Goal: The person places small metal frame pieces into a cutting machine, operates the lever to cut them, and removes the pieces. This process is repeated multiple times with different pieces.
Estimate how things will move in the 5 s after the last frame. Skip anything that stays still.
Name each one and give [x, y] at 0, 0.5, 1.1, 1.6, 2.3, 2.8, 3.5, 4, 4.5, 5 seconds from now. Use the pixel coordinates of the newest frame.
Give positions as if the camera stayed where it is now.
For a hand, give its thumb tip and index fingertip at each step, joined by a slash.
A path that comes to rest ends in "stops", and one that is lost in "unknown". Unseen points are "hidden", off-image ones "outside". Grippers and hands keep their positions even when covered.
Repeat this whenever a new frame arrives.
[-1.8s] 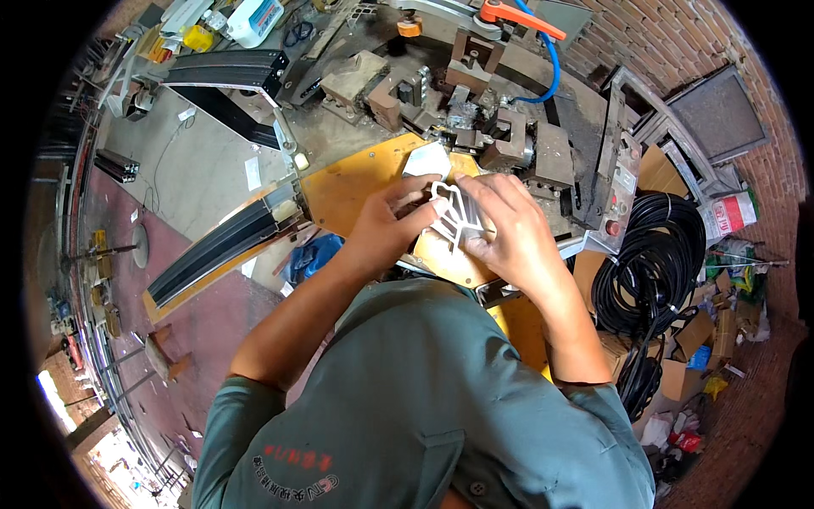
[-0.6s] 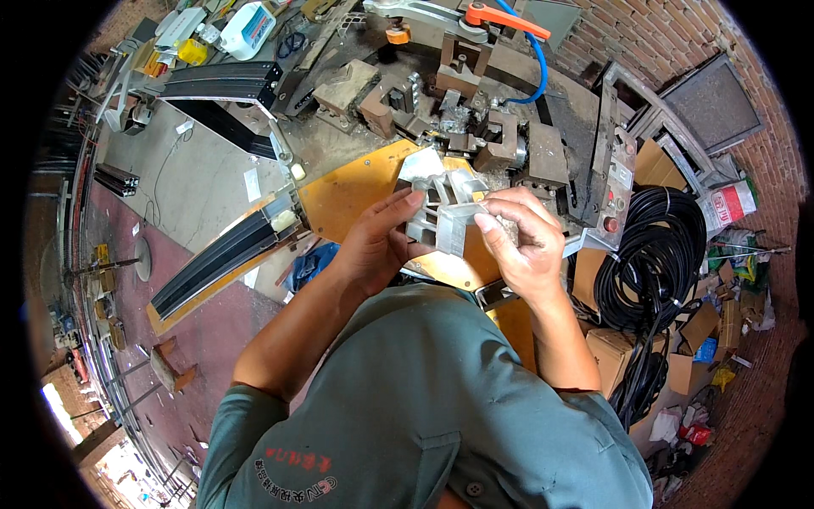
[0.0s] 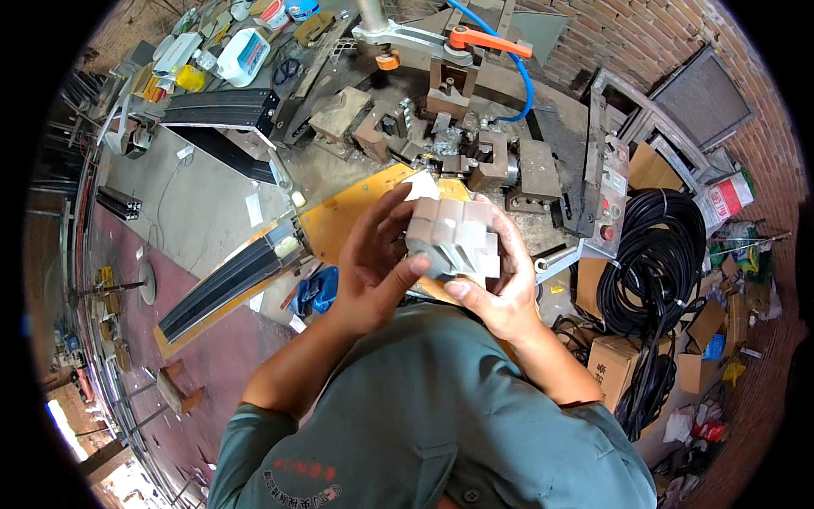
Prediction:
aluminium corner connector piece: [440, 237] [459, 251] [434, 237] [442, 244] [439, 247] [434, 239] [434, 239] [426, 218] stops
aluminium corner connector piece: [471, 238] [495, 249] [453, 215] [460, 218] [458, 218] [460, 227] [440, 196] [436, 183] [447, 189] [450, 189]
left hand: [427, 263]/[402, 186] [449, 291]/[446, 233] [400, 220]/[404, 192] [412, 219]/[426, 207] [412, 217]/[434, 213] [406, 231]/[408, 196] [380, 209]/[430, 195] [377, 204]/[420, 195] [393, 203]/[431, 193] [395, 203]/[419, 195]
right hand: [449, 288]/[480, 201] [471, 293]/[477, 223] [480, 255]/[488, 200] [478, 244]/[483, 228] [477, 244]/[484, 228] [458, 290]/[492, 199] [432, 304]/[503, 189] [429, 251]/[464, 172] [441, 242]/[449, 181] [445, 240]/[461, 186]

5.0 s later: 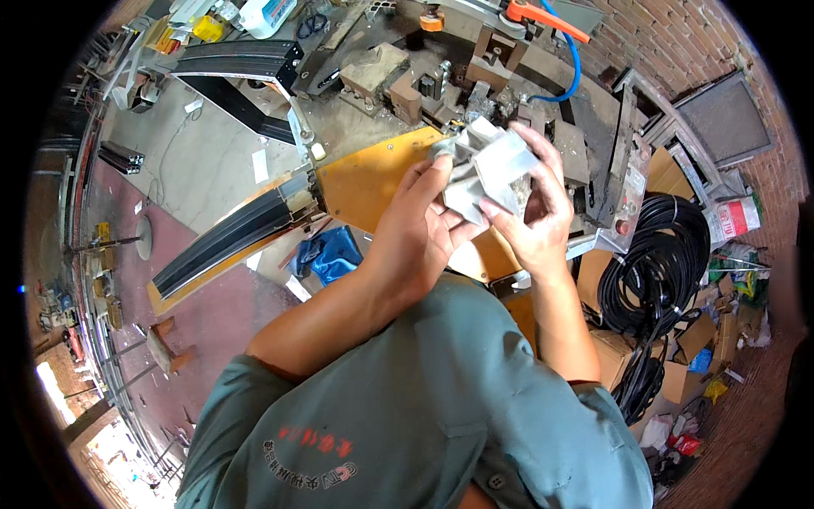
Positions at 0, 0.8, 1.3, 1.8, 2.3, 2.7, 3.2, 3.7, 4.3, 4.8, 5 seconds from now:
aluminium corner connector piece: [473, 181] [499, 195] [513, 197] [509, 195] [498, 197] [492, 200] [482, 199] [481, 198] [470, 192] [468, 205] [458, 170]
aluminium corner connector piece: [496, 155] [515, 190] [522, 194] [522, 195] [523, 195] [522, 196] [533, 203] [629, 139] [602, 121] stops
left hand: [440, 160]/[462, 156] [485, 206]/[466, 160] [497, 207]/[481, 161] [467, 176]/[480, 162] [459, 174]/[478, 162] [455, 178]/[477, 165] [461, 198]/[466, 167] [462, 217]/[458, 171] [451, 205]/[446, 164] [443, 205]/[443, 169] [434, 177]/[430, 147]
right hand: [483, 206]/[506, 154] [503, 233]/[548, 184] [507, 229]/[550, 194] [510, 230]/[550, 194] [507, 229]/[548, 193] [504, 231]/[547, 199] [506, 234]/[554, 202] [619, 150]/[638, 153] [613, 130]/[623, 127] [481, 235]/[496, 202] [473, 203]/[493, 180]

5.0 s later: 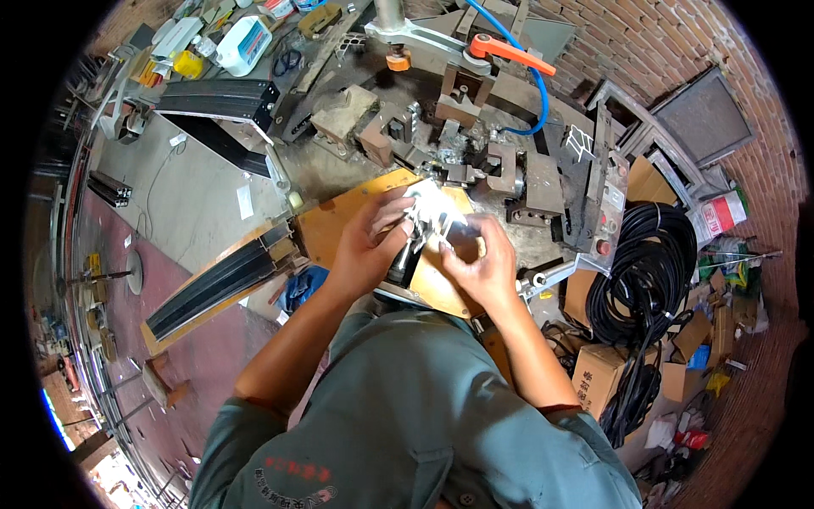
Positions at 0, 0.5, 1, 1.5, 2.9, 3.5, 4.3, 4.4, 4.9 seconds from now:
aluminium corner connector piece: [429, 219] [431, 164] stops
metal adjusting screw with handle: hidden hidden hidden hidden [382, 309] [383, 304] [384, 302] [382, 290] [383, 303]
left hand: [406, 226]/[402, 194] [416, 174]/[421, 176] [424, 183]/[418, 190] [426, 185]/[419, 189] [372, 322]/[364, 318] [396, 306]/[394, 304] [392, 300]/[393, 299] stops
right hand: [447, 247]/[466, 222] [438, 191]/[465, 182] [441, 199]/[465, 185] [441, 197]/[467, 185] [540, 369]/[550, 366] [541, 358]/[551, 356] stops

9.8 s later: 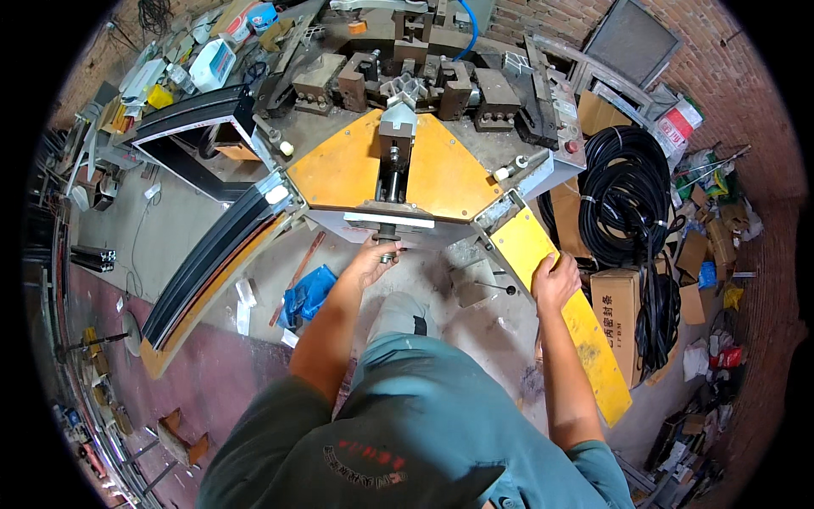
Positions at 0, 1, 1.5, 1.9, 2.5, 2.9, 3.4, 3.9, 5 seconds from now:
metal adjusting screw with handle: [387, 251] [383, 252] [379, 240] [381, 241] [377, 242] [373, 245] [362, 235] [365, 244] [383, 250]
left hand: [397, 245]/[386, 235] [398, 247]/[387, 239] [396, 247]/[377, 235] [390, 245]/[379, 235] [390, 247]/[382, 237] [387, 246]/[378, 236] [378, 239]/[365, 228] [378, 242]/[373, 233] [395, 247]/[386, 237]

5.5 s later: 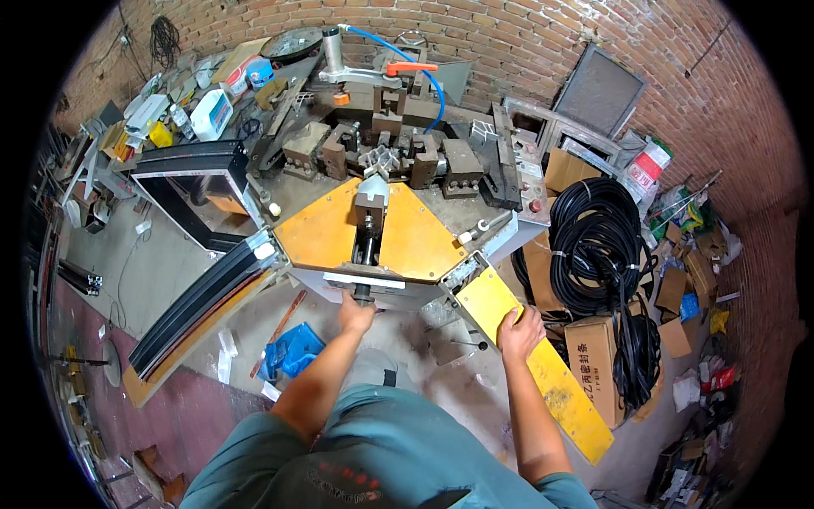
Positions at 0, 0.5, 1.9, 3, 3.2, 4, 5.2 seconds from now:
left hand: [369, 305]/[357, 291] [376, 305]/[365, 297] [374, 306]/[370, 298] [372, 308]/[371, 299] [367, 304]/[357, 294] [374, 305]/[356, 293] [371, 306]/[360, 299]

